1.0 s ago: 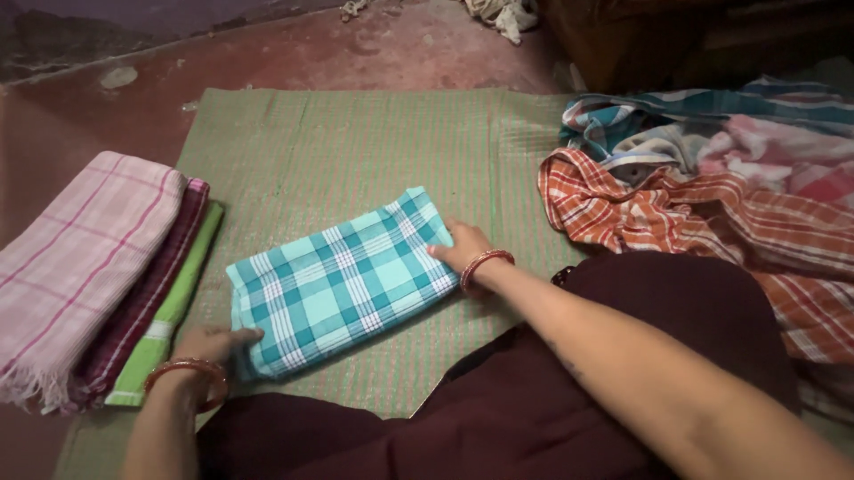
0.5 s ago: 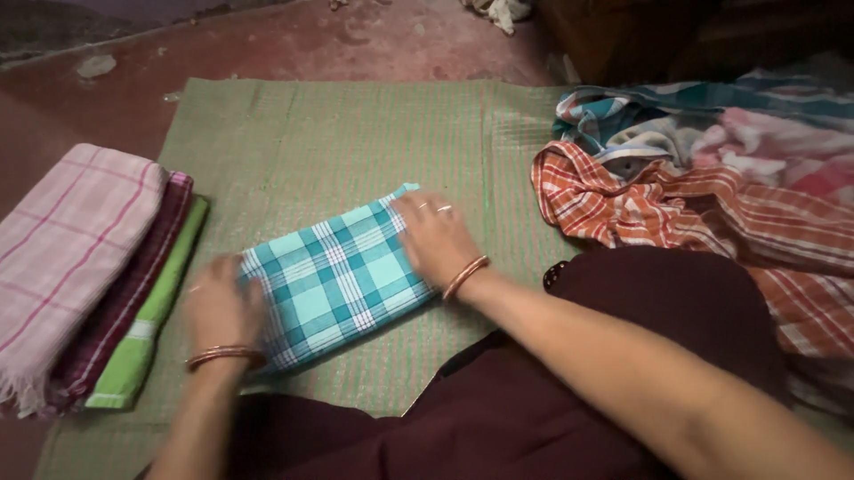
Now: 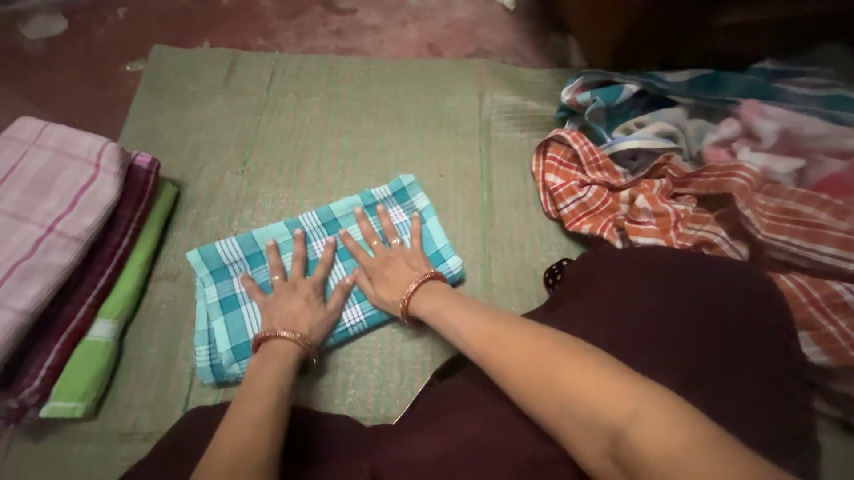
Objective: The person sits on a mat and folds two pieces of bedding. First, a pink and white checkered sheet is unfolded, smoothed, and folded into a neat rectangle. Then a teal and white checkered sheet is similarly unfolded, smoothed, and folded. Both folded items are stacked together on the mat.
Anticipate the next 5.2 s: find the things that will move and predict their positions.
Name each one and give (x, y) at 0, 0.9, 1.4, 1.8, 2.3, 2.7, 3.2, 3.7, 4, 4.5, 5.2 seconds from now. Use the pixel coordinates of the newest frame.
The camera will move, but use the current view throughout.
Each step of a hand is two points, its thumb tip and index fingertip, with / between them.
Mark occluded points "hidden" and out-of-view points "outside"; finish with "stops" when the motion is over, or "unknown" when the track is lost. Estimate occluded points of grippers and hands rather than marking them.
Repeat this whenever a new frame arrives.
teal and white checkered folded sheet: (324, 277) (324, 277) (324, 277) (316, 284) (300, 327) (182, 244) outside outside outside outside outside
left hand: (353, 280)/(331, 240) (306, 251)/(266, 234) (261, 299)/(212, 291) (249, 326)/(200, 330) (208, 364)/(213, 356) outside/(38, 264) outside outside outside outside (337, 301)/(343, 252)
right hand: (356, 274)/(345, 232) (357, 241)/(355, 204) (388, 258)/(391, 216) (401, 279)/(412, 235) (388, 311)/(405, 292) (321, 176)/(325, 179) outside outside/(16, 83) (35, 165)/(90, 108) (31, 222)/(52, 198) (346, 270)/(341, 247)

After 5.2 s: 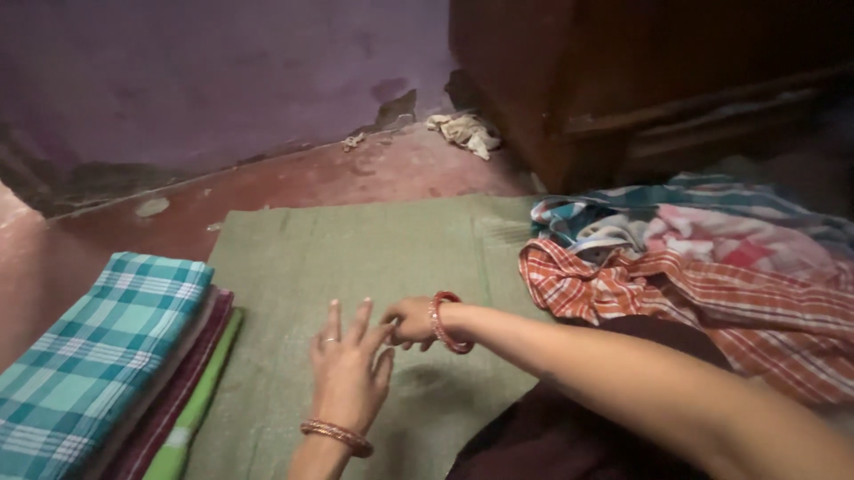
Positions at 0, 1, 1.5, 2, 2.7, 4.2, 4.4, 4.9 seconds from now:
cream and light blue checkered cloth: (608, 236) (617, 242) (541, 241) (416, 289) (380, 338) (384, 346) stops
left hand: (384, 355)/(388, 324) (508, 293)/(511, 273) (492, 255)/(472, 224) (282, 275)/(300, 265) (259, 352)/(262, 348) (333, 362)/(330, 352) stops
right hand: (387, 344)/(381, 331) (584, 266)/(582, 254) (417, 202)/(387, 193) (392, 304)/(382, 243) (415, 283)/(406, 268) (455, 337)/(468, 332) (454, 331)/(472, 314) (456, 310)/(460, 302)

